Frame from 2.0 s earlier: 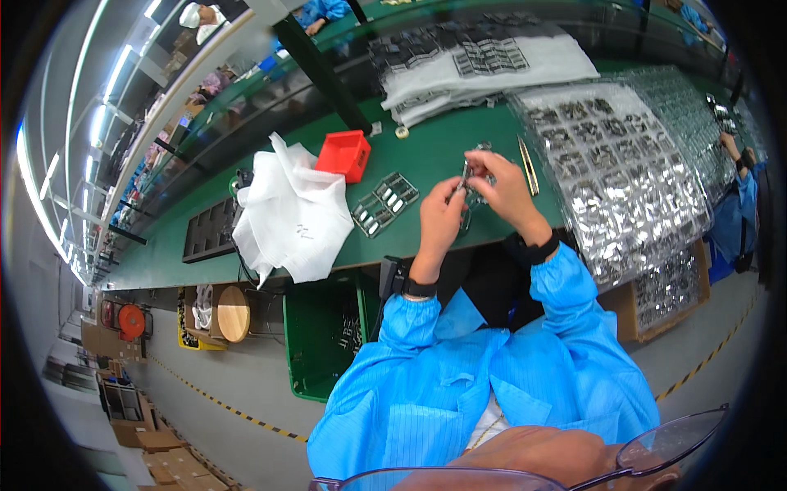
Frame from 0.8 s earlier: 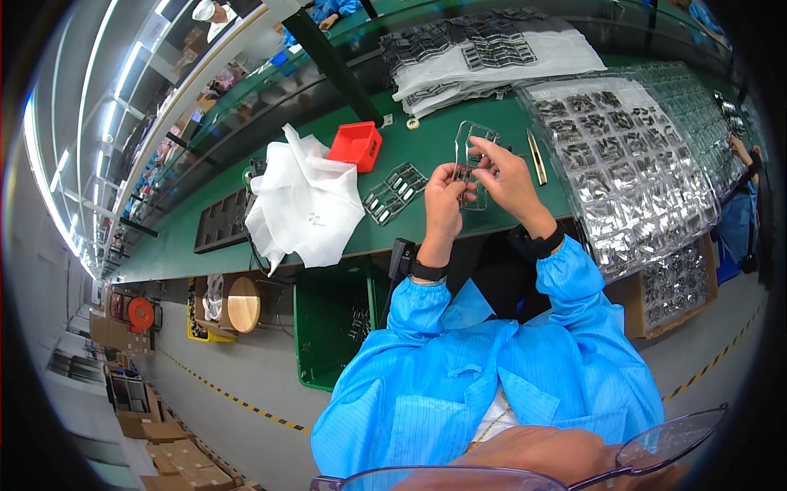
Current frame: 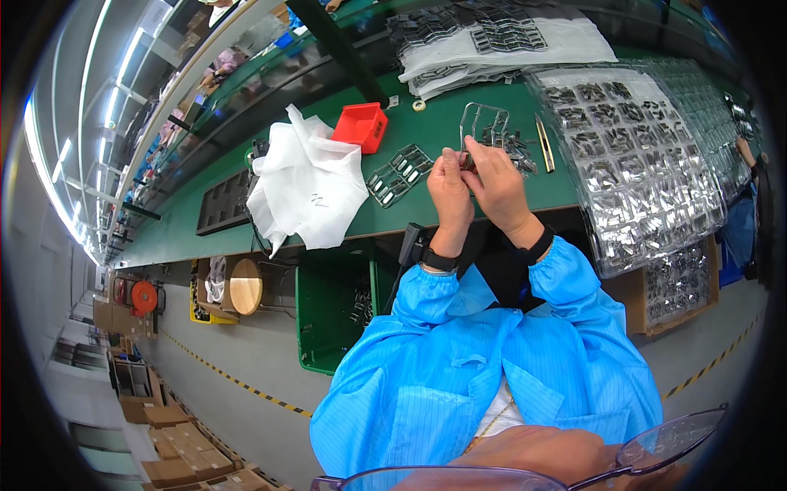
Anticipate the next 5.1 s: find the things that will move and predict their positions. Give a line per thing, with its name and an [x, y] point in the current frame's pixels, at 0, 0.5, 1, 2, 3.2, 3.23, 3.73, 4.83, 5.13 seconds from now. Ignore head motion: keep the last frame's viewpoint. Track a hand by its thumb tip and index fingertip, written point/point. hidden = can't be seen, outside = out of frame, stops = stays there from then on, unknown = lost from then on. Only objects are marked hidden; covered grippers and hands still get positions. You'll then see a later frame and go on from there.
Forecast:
silver plastic sprue frame: [481, 139] [488, 137] [486, 138] [491, 151] [506, 149] [504, 148] [470, 149] [482, 145] [482, 141]
left hand: [444, 150]/[464, 158] [468, 151]/[474, 157] [467, 149]/[471, 145] [464, 151]/[481, 153] [495, 168]/[497, 157] [491, 166]/[492, 155] [454, 154]/[466, 152] [459, 159]/[473, 157] [469, 158]/[477, 153]
right hand: [469, 171]/[470, 139] [481, 168]/[480, 143] [509, 148]/[504, 136] [491, 173]/[485, 150] [505, 158]/[506, 144] [507, 156]/[507, 143] [503, 160]/[503, 147] [481, 191]/[471, 162] [483, 183]/[482, 160]

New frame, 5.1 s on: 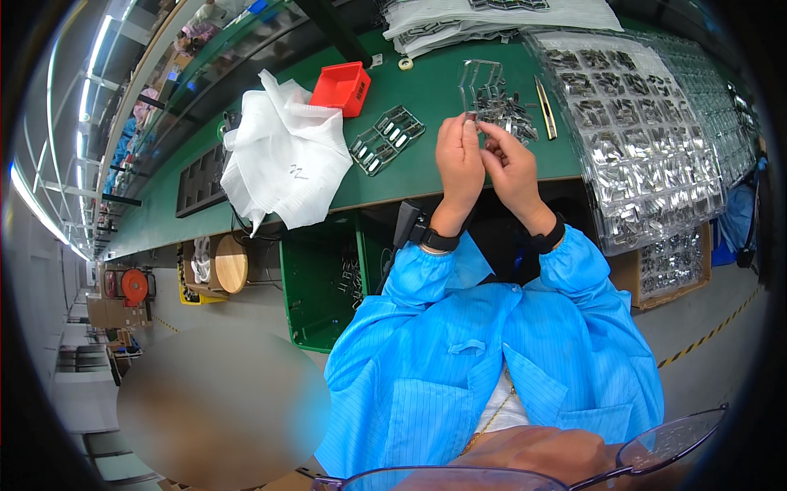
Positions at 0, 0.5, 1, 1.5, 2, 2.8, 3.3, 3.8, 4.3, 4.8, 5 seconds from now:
silver plastic sprue frame: [481, 103] [467, 112] [489, 131] [471, 114] [371, 201] hidden hidden hidden hidden hidden hidden
silver plastic sprue frame with oval parts: [386, 139] [386, 139] [386, 139] [386, 139] [386, 139] [394, 139] [447, 149] [457, 105] [463, 103] [449, 98] [452, 98]
left hand: [465, 122]/[474, 117] [447, 120]/[461, 115] [453, 130]/[473, 121] [443, 144]/[463, 130] [358, 225]/[355, 210] [349, 261]/[354, 256] [388, 169]/[421, 142] [449, 140]/[456, 132] stops
right hand: [481, 150]/[481, 124] [501, 133]/[498, 112] [470, 173]/[467, 159] [459, 171]/[459, 164] [461, 129]/[461, 124] [420, 137]/[416, 133] [483, 129]/[473, 120] [486, 143]/[477, 116] [493, 143]/[492, 114] [492, 145]/[494, 139] [491, 140]/[493, 134]

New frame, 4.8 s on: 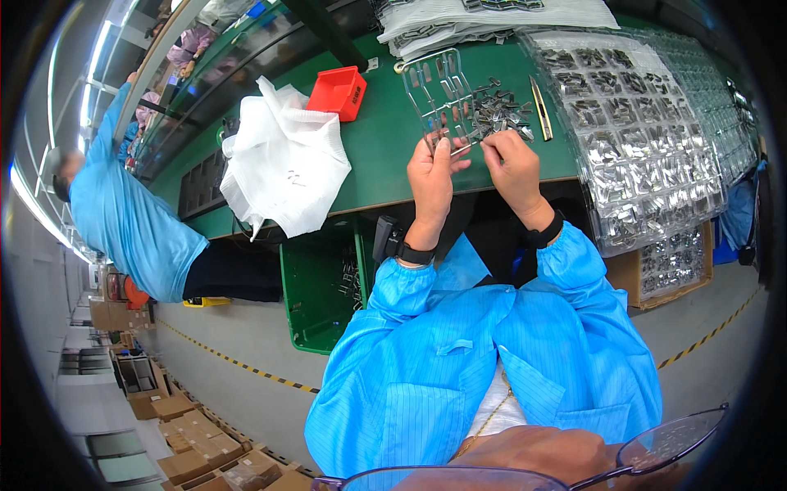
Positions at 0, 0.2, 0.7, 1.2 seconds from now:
silver plastic sprue frame with oval parts: [441, 102] [445, 101] [470, 105] [431, 100]

